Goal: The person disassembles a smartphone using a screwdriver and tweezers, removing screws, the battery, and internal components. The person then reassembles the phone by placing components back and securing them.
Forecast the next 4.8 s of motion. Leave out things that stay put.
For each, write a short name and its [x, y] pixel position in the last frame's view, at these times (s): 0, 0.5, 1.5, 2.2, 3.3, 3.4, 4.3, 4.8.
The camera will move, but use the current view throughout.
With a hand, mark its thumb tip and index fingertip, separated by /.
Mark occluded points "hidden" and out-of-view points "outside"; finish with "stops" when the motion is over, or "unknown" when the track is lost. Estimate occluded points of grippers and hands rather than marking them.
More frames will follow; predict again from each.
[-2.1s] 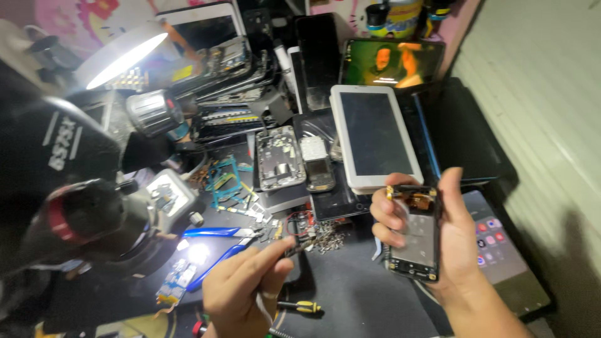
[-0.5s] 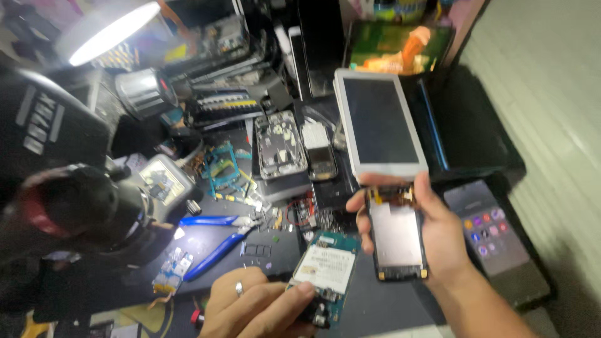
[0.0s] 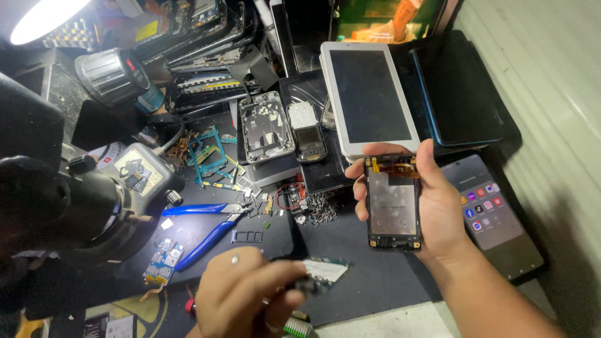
black phone screen assembly: [393, 203] [360, 206] [305, 235] [299, 224] [306, 218] [305, 218] [305, 215] [310, 215]
green phone circuit board: [321, 272] [309, 289] [272, 264] [268, 254] stops
thin metal tweezers: hidden [293, 231] hidden [237, 197] [241, 195] [241, 195] [243, 194] [245, 199]
left hand: [305, 284]/[294, 258] [315, 238]/[322, 243] [257, 199]/[280, 203] [247, 193]/[265, 206] [249, 192]/[270, 200] [249, 193]/[269, 201] [253, 195]/[275, 196] [258, 208]/[267, 186]
right hand: [434, 141]/[368, 149] [427, 175]/[377, 145] [328, 252]/[314, 196] [329, 251]/[306, 215] [333, 229]/[315, 212] [332, 229]/[315, 211] [330, 224]/[315, 210] [338, 218]/[320, 202]

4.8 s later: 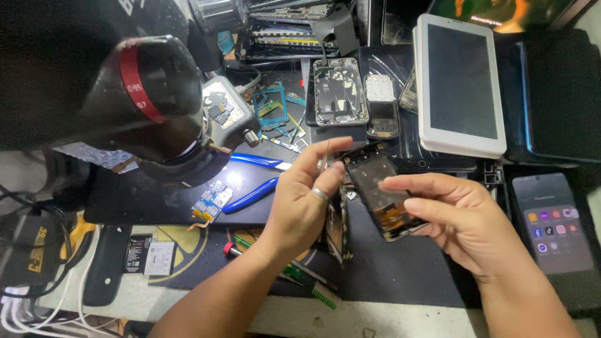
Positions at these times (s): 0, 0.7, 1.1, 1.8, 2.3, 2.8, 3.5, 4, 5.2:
black phone screen assembly: [380, 192] [407, 211] [401, 209] [399, 204] [403, 221] [393, 260] stops
green phone circuit board: [337, 221] [347, 274] [345, 259] [340, 255] [329, 199] [350, 197] [374, 185] [377, 187] [376, 196]
thin metal tweezers: [326, 160] [371, 219] [362, 200] [356, 192] [290, 145] [297, 159] [315, 165] [317, 170] [317, 172]
left hand: [339, 171]/[349, 152] [377, 229]/[367, 237] [374, 207]/[359, 221] [366, 201]/[357, 215] [297, 144]/[317, 159] [320, 154]/[313, 173] [344, 180]/[347, 150] [348, 182]/[352, 157] [350, 185]/[352, 163]
right hand: [409, 202]/[391, 183] [410, 205]/[422, 222] [406, 198]/[412, 220] [407, 195]/[404, 214] [408, 205]/[413, 225] [388, 238]/[395, 225] [407, 201]/[393, 207] [396, 209]/[386, 213] [391, 216]/[387, 227]

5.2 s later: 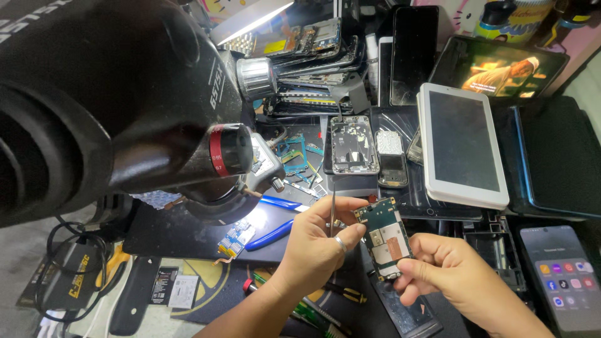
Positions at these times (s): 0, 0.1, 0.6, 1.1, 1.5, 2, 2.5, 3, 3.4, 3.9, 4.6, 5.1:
green phone circuit board: [386, 238] [386, 239] [387, 216] [381, 225] [387, 237] [387, 244] [383, 248] [388, 241] [379, 238] [240, 225] stops
thin metal tweezers: [332, 214] [332, 214] [321, 209] [330, 215] [337, 217] [338, 219] [342, 223] [344, 223] [346, 273] hidden hidden hidden
left hand: [362, 228]/[364, 207] [362, 228]/[364, 207] [363, 226]/[349, 199] [361, 228]/[356, 218] [365, 232]/[367, 220] [370, 237]/[367, 226] [368, 230]/[367, 233] [376, 247]/[374, 225] [336, 277]/[341, 250] [237, 251]/[234, 235] [387, 206]/[395, 187] [393, 194]/[395, 186]
right hand: [401, 259]/[398, 269] [402, 259]/[400, 271] [401, 254]/[403, 248] [380, 272]/[381, 245] [408, 253]/[404, 229] [405, 255]/[395, 233] [403, 262]/[392, 238] [407, 256]/[397, 235] [418, 245]/[407, 233] [445, 220]/[439, 233] [461, 213]/[474, 197] [458, 203]/[470, 185]

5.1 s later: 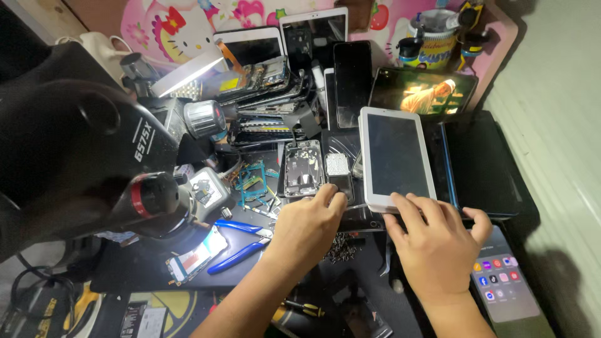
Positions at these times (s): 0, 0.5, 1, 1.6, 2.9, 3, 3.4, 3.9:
thin metal tweezers: hidden hidden hidden hidden [290, 227] [290, 226] [296, 241] [296, 241]
white tablet: [397, 158] [405, 151] [410, 150] [394, 160] [383, 161] [385, 158] [378, 154] [378, 154]
worn silver keypad phone: [358, 166] [358, 166] [376, 145] [327, 158] [337, 177] [337, 177] [337, 177] [399, 170]
left hand: [335, 210]/[337, 203] [372, 178]/[342, 101] [384, 159]/[337, 93] [327, 183]/[300, 107] [302, 226]/[291, 227] [300, 227]/[291, 228] [303, 234]/[297, 232] [303, 236]/[300, 232]
right hand: [391, 213]/[397, 196] [405, 205]/[417, 198] [416, 203]/[428, 200] [387, 213]/[392, 203] [354, 211]/[358, 200] [355, 209]/[361, 200] [332, 205]/[348, 186] [412, 193]/[435, 173]

